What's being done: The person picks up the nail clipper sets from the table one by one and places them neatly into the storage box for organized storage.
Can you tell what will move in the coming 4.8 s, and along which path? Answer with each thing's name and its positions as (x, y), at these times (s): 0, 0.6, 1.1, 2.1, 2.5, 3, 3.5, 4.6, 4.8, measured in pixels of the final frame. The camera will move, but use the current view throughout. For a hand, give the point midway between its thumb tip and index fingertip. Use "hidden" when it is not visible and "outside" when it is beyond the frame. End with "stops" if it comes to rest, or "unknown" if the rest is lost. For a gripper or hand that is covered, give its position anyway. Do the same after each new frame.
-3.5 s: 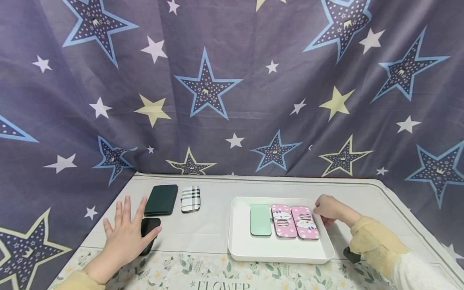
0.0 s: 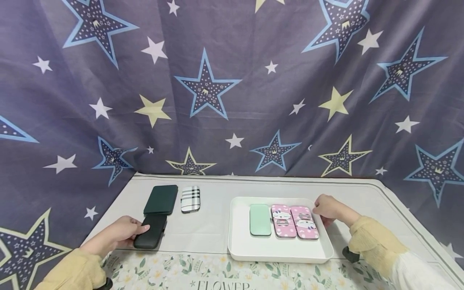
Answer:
black nail clipper case: (151, 231) (176, 210) (204, 202) (267, 195) (283, 196) (297, 208) (304, 218) (307, 220) (307, 220)
left hand: (143, 227) (170, 208) (197, 199) (258, 193) (273, 194) (286, 207) (294, 215) stops

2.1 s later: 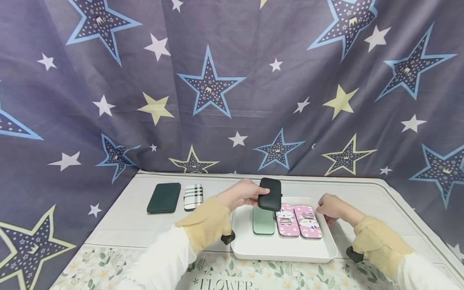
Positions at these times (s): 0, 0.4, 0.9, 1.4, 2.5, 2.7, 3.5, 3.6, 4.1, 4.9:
black nail clipper case: (270, 194) (286, 194) (300, 207) (307, 217) (310, 219) stops
left hand: (261, 192) (277, 193) (289, 206) (297, 214) (298, 217) (297, 215) (296, 213) (296, 214) (298, 213) (306, 181)

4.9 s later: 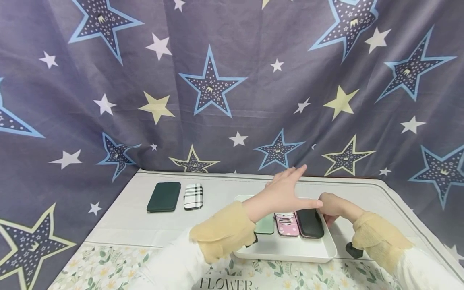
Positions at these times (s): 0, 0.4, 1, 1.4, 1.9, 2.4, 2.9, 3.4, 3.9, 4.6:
left hand: (306, 181) (280, 172) unknown

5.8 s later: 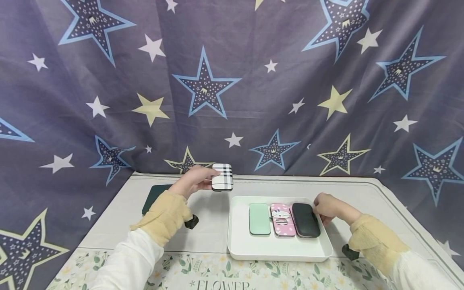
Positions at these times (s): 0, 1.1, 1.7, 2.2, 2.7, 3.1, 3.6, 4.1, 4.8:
white plaid nail clipper case: (222, 177) (261, 192) (275, 202) (281, 210) (284, 214) stops
left hand: (213, 174) (252, 188) (266, 199) (270, 206) (272, 209) (273, 209) (274, 211) (272, 213) (270, 213)

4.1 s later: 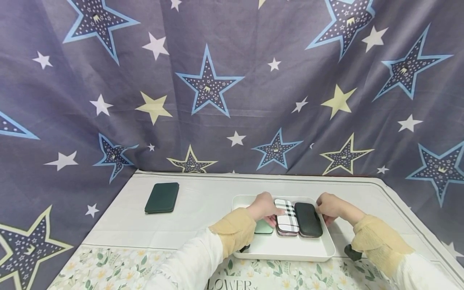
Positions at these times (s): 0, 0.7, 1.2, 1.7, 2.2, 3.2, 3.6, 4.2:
left hand: (274, 212) (272, 212) (268, 201) (258, 175) (233, 167) (185, 173) (176, 178) (168, 185)

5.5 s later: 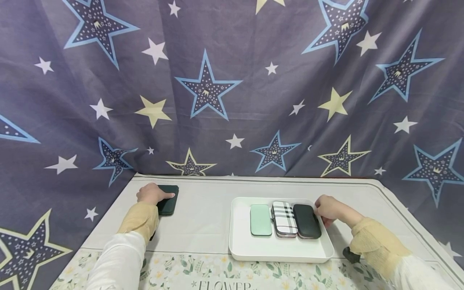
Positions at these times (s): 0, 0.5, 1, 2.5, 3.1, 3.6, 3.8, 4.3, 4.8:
dark green nail clipper case: (165, 201) (166, 199) (166, 197) (201, 179) (230, 184) (247, 197) (252, 202) (256, 212) (259, 216)
left hand: (159, 193) (160, 191) (155, 189) (194, 175) (219, 181) (236, 193) (239, 198) (243, 207) (245, 211)

